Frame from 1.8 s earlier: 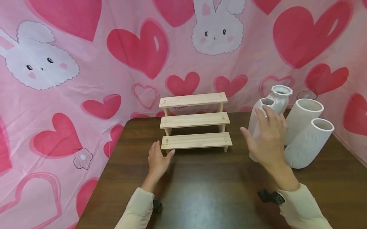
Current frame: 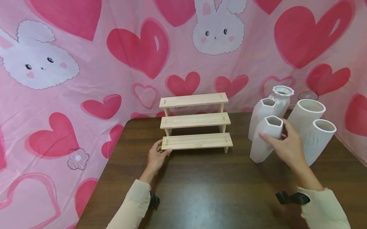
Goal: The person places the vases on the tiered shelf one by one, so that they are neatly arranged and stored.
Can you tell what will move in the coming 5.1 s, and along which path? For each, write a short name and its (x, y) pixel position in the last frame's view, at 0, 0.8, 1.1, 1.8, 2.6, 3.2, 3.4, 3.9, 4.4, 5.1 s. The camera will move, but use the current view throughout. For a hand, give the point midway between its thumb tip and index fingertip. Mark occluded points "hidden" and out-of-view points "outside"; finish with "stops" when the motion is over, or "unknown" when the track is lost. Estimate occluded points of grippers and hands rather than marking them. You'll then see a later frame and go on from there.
white faceted vase: (266, 139) (258, 135) (248, 130) (221, 123) (193, 120) (181, 121) (181, 121) (179, 121) stops
right hand: (271, 127) (263, 121) (253, 116) (223, 108) (191, 106) (177, 109) (175, 108) stops

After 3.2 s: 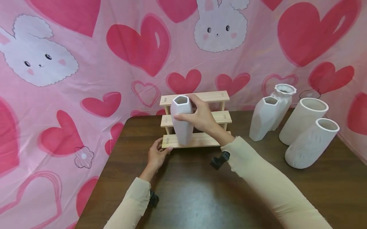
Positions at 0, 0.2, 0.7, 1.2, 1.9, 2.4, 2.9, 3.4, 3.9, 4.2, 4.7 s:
right hand: (178, 107) (176, 106) (174, 106) (172, 109) (174, 108) (201, 105) (222, 104) (253, 100) (311, 88) (332, 94) (324, 112)

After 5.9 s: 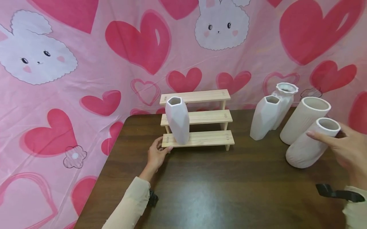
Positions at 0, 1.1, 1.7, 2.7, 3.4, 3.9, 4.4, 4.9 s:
white tapered textured vase: (311, 144) (281, 136) (259, 124) (220, 117) (218, 119) stops
right hand: (316, 127) (287, 120) (263, 108) (216, 103) (213, 104) (212, 105) (212, 105) (226, 102)

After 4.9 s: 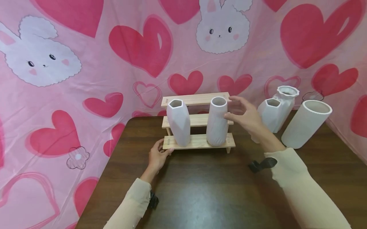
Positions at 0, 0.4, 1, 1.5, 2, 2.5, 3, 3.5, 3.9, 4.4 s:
white faceted vase: (268, 114) (268, 114) (268, 114) (268, 114) (265, 121) (265, 121) (265, 121) (264, 121) (264, 112) (263, 98)
right hand: (227, 105) (245, 105) (276, 95) (283, 102) (275, 109) (269, 112) (269, 110) (269, 111) (272, 101) (270, 85)

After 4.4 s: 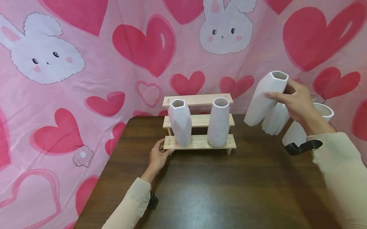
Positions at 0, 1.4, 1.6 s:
white faceted vase: (265, 99) (221, 72) (214, 76)
right hand: (272, 86) (225, 57) (216, 61)

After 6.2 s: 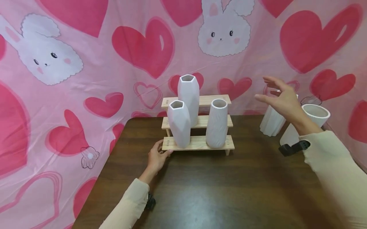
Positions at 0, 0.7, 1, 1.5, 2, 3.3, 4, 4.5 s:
white ribbed cylindrical vase: (310, 122) (310, 122) (310, 122) (302, 126) (303, 126) (282, 115) (264, 102) (248, 95)
right hand: (262, 85) (319, 99) (322, 108) (316, 114) (314, 113) (294, 101) (280, 85) (258, 77)

